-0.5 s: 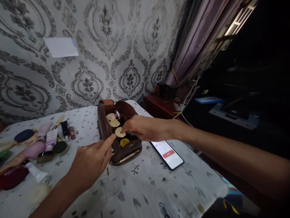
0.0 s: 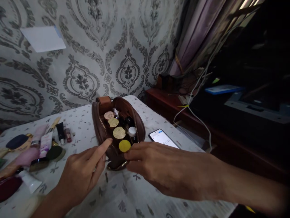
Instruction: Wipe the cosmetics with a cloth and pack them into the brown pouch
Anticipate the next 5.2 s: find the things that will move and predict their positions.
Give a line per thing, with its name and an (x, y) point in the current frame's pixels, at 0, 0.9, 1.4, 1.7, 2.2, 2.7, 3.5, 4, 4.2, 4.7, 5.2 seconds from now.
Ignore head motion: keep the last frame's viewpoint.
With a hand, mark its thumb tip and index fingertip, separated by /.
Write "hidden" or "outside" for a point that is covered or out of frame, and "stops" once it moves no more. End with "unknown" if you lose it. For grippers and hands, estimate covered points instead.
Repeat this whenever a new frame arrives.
white cloth: hidden hidden (21, 189) (21, 188) (19, 185) outside outside outside outside outside outside
amber jar with black lid: (40, 165) (40, 165) (40, 165) (37, 167) (30, 171) (74, 197) (64, 215) outside outside outside outside
left hand: (103, 155)/(111, 139) outside (12, 173)/(24, 162) (35, 169)/(34, 160) (24, 181)/(24, 176) (54, 217)/(56, 215) outside/(70, 211) (46, 216)/outside (40, 213)/(48, 215) outside/(62, 207) outside/(56, 197)

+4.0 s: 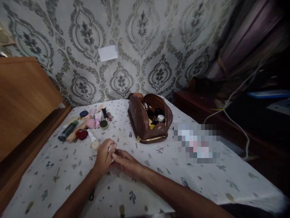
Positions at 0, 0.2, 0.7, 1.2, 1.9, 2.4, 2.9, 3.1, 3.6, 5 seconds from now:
white cloth: (111, 151) (110, 155) (113, 153) (111, 157) (111, 161) (116, 162) hidden hidden hidden hidden
amber jar with black lid: (116, 154) (115, 155) (114, 152) (114, 149) (115, 154) (114, 147) (149, 128) (164, 108) (154, 115) hidden
left hand: (115, 144)/(115, 150) (112, 141)/(113, 145) (116, 147)/(119, 145) (108, 141)/(115, 140) (110, 143)/(114, 150) (116, 148)/(117, 142) unknown
right hand: (114, 154)/(108, 156) (110, 160)/(108, 159) (116, 148)/(114, 151) (116, 148)/(114, 145) (115, 148)/(116, 149) (115, 150)/(117, 145) (151, 132)/(151, 120) (166, 112)/(166, 104) (158, 117)/(154, 113) unknown

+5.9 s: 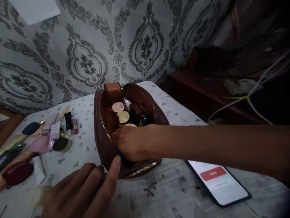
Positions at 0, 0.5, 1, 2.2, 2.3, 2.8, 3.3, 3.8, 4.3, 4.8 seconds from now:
white cloth: hidden hidden hidden (45, 194) (40, 211) outside outside outside outside outside
amber jar with black lid: hidden (120, 131) (122, 134) (130, 134) (130, 134) (130, 134) (130, 134) (130, 134) (130, 134) hidden
green jar with dark green lid: (62, 145) (62, 145) (64, 143) (62, 156) (62, 166) (76, 191) (75, 215) (79, 191) (80, 200) (73, 202)
right hand: (121, 153)/(120, 154) (122, 136)/(114, 133) (125, 142)/(111, 125) outside outside/(64, 196) outside/(70, 199) outside outside/(68, 199) outside/(58, 214) outside

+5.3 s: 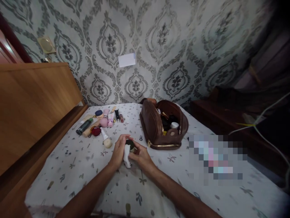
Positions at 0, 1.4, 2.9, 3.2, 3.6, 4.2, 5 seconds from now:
white cloth: (127, 155) (127, 138) (127, 144) (126, 143) (127, 145) (125, 142) (131, 140)
green jar with dark green lid: (130, 145) (128, 145) (133, 148) (134, 147) (134, 148) (132, 144) (137, 144)
left hand: (124, 136)/(129, 137) (132, 145)/(129, 136) (135, 151)/(130, 146) (133, 148)/(130, 144) (136, 153)/(130, 140) (130, 145)/(130, 138) (132, 152)/(137, 152)
right hand: (126, 154)/(125, 141) (126, 153)/(129, 144) (133, 152)/(130, 143) (134, 150)/(133, 142) (135, 153)/(131, 144) (132, 148)/(130, 138) (136, 141)/(135, 141)

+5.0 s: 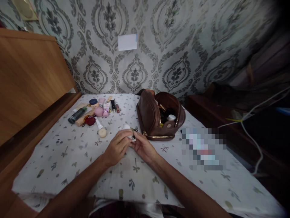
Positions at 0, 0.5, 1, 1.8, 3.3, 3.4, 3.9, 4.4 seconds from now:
white cloth: (128, 130) (120, 130) (131, 147) hidden hidden hidden hidden hidden
green jar with dark green lid: (134, 134) (127, 135) (155, 124) (163, 110) hidden hidden hidden hidden
left hand: (129, 142)/(134, 143) (120, 130)/(121, 131) (133, 134)/(131, 134) (155, 118)/(168, 109) (157, 117)/(163, 111) (157, 117)/(162, 111) (154, 119)/(165, 110) (155, 118)/(166, 109)
right hand: (133, 132)/(132, 132) (130, 136)/(128, 132) (153, 133)/(159, 118) (163, 115)/(159, 110) (156, 122)/(156, 123) (158, 123)/(157, 123) (157, 121)/(153, 121) (154, 124)/(155, 124)

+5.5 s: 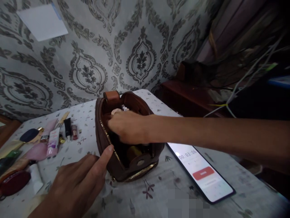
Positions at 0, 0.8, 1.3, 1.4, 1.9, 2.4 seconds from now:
right hand: (121, 135)/(116, 133) (133, 139)/(132, 134) (120, 149)/(120, 151) (118, 150)/(122, 152) (118, 153)/(121, 154) (111, 122)/(107, 124)

